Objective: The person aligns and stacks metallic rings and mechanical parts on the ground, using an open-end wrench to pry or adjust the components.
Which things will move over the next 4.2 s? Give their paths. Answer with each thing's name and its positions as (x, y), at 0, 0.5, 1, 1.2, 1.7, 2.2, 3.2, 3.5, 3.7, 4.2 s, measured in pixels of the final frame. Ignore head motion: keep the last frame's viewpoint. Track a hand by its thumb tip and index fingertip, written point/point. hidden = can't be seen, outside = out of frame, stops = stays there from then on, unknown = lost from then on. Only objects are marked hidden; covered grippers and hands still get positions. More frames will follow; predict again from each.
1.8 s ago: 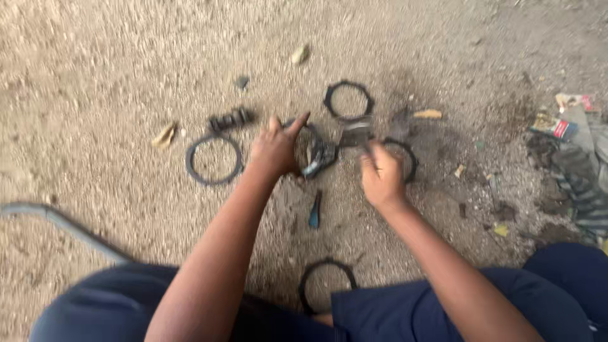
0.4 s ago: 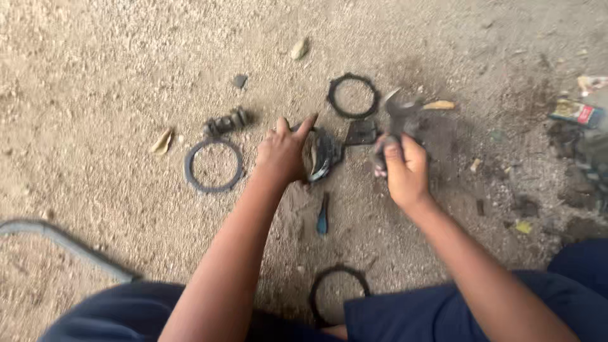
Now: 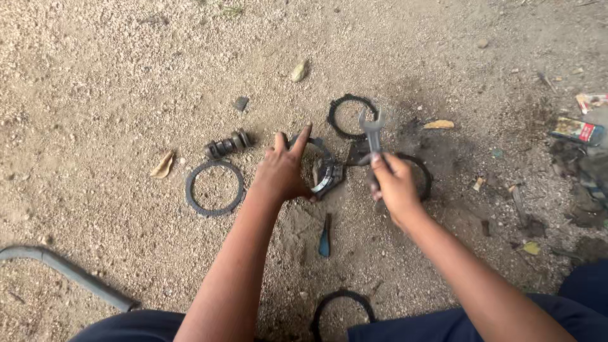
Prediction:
silver open-end wrench: (374, 143) (339, 174) (341, 167) (336, 176) (334, 177) (332, 178) (398, 152) (397, 153) (364, 152) (342, 175)
gray toothed metal ring: (312, 165) (310, 154) (305, 155) (302, 159) (308, 146) stops
dark cylindrical metal part: hidden hidden hidden hidden hidden (281, 202) (291, 173) (289, 175) (288, 176) (287, 165)
left hand: (316, 204)/(307, 124) (312, 193)/(306, 118) (302, 191)/(313, 123) (305, 193)/(314, 126) (293, 148)/(248, 116) (292, 197)/(287, 191) (299, 172)/(285, 167) (295, 175)/(286, 169) (297, 174)/(290, 170) (295, 167)/(286, 163)
right hand: (374, 158)/(363, 164) (345, 187)/(343, 174) (350, 181)/(348, 165) (342, 185)/(336, 166) (342, 187)/(336, 170) (340, 187)/(334, 169) (387, 170)/(385, 166) (383, 170)/(378, 173) (372, 170)/(366, 170) (351, 189)/(356, 193)

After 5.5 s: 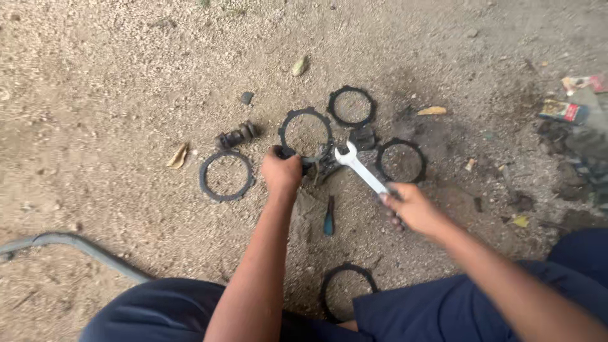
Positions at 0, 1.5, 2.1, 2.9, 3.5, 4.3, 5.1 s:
silver open-end wrench: (369, 178) (400, 116) (345, 162) (389, 149) (381, 153) (406, 126) (365, 155)
right hand: (380, 198)/(374, 198) (393, 145)/(387, 152) (361, 182)/(359, 192) (383, 170)/(381, 170) (389, 179)/(383, 187) (393, 156)/(388, 163) (371, 177)/(373, 176)

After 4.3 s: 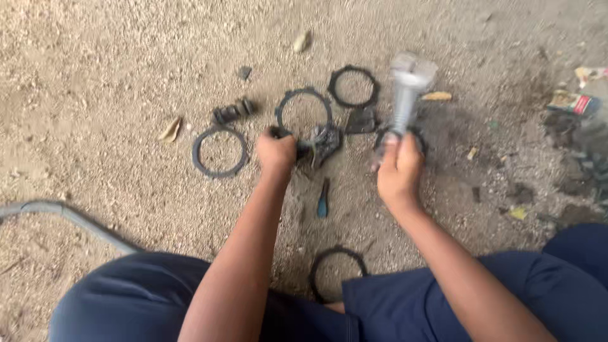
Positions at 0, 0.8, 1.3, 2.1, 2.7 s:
silver open-end wrench: (404, 109) (361, 138) (347, 155) (343, 146) (368, 159)
left hand: (287, 144)/(277, 136) (294, 145)/(284, 139) (302, 144)/(291, 135) (298, 141)/(287, 134) (299, 144)/(292, 138)
right hand: (389, 139)/(384, 147) (366, 160)/(368, 160) (363, 172)/(370, 177) (359, 164)/(363, 166) (356, 179)/(364, 171)

